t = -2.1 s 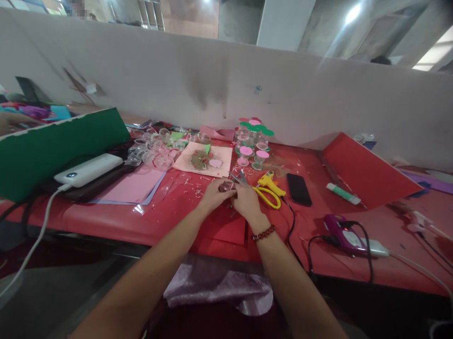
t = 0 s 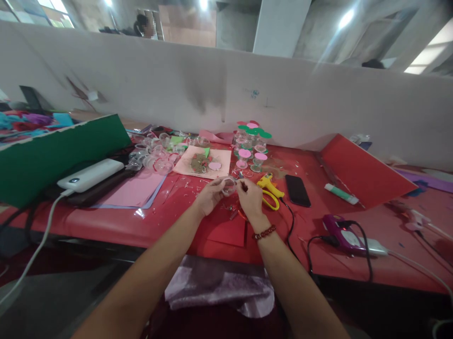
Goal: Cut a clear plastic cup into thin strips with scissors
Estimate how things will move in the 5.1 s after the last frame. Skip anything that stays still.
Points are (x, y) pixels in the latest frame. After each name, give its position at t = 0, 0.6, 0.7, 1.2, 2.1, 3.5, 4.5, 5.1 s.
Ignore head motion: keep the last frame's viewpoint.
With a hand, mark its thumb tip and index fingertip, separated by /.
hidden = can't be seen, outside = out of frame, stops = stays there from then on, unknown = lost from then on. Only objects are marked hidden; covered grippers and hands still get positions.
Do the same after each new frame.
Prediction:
left hand: (227, 183)/(231, 180) (230, 188)/(230, 177) (230, 189)/(229, 177) (233, 194)/(231, 180) (234, 193)/(231, 180) (234, 193)/(231, 181) (227, 181)/(227, 174) (232, 189)/(231, 177)

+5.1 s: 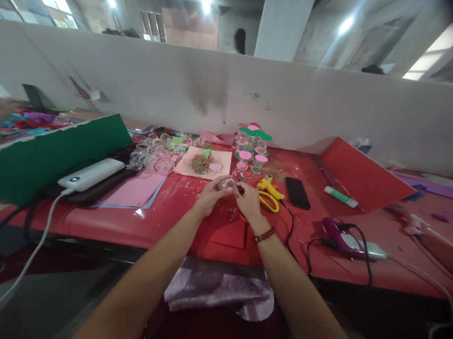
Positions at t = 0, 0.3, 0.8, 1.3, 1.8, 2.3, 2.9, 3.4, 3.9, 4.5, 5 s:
left hand: (233, 191)/(232, 178) (236, 195)/(236, 180) (236, 194)/(236, 181) (236, 196)/(236, 181) (238, 198)/(238, 183) (238, 198)/(238, 183) (239, 194)/(235, 183) (230, 192)/(228, 181) (234, 199)/(231, 185) (229, 194)/(227, 182) (231, 196)/(229, 183)

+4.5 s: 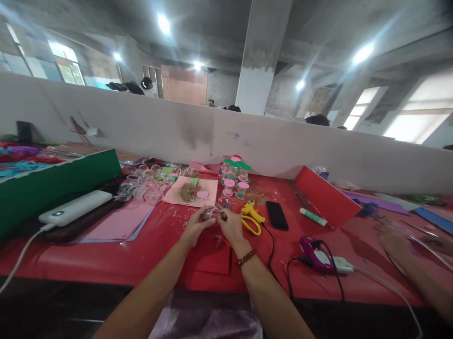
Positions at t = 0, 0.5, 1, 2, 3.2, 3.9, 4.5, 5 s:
left hand: (216, 220)/(214, 209) (217, 222)/(216, 210) (212, 216)/(213, 205) (209, 213)/(209, 202) (211, 216)/(208, 203) (213, 217)/(209, 204) (214, 219)/(210, 205) (216, 220)/(211, 206)
right hand: (219, 216)/(216, 216) (219, 217)/(218, 217) (224, 208)/(222, 214) (219, 212)/(216, 215) stops

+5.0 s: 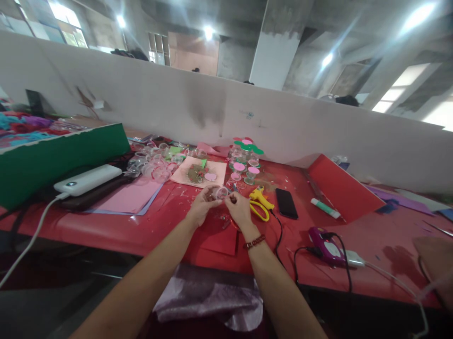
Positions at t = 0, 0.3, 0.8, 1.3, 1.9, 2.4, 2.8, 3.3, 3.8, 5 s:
left hand: (224, 203)/(219, 188) (223, 202)/(217, 187) (222, 202)/(217, 187) (222, 202)/(219, 187) (223, 203)/(220, 189) (223, 202)/(219, 189) (223, 203)/(219, 188) (222, 202)/(218, 187) (222, 200)/(218, 187) (219, 193)/(218, 189)

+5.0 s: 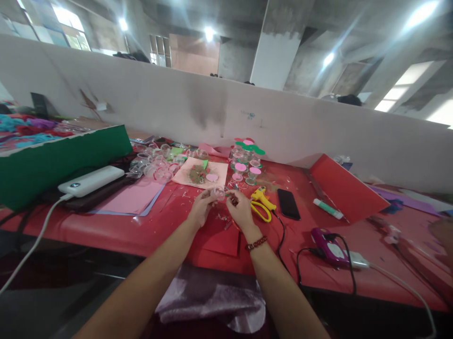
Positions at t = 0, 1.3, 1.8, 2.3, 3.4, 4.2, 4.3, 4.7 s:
right hand: (228, 200)/(224, 196) (220, 202)/(216, 202) (223, 202)/(219, 201) (219, 200)/(216, 203) stops

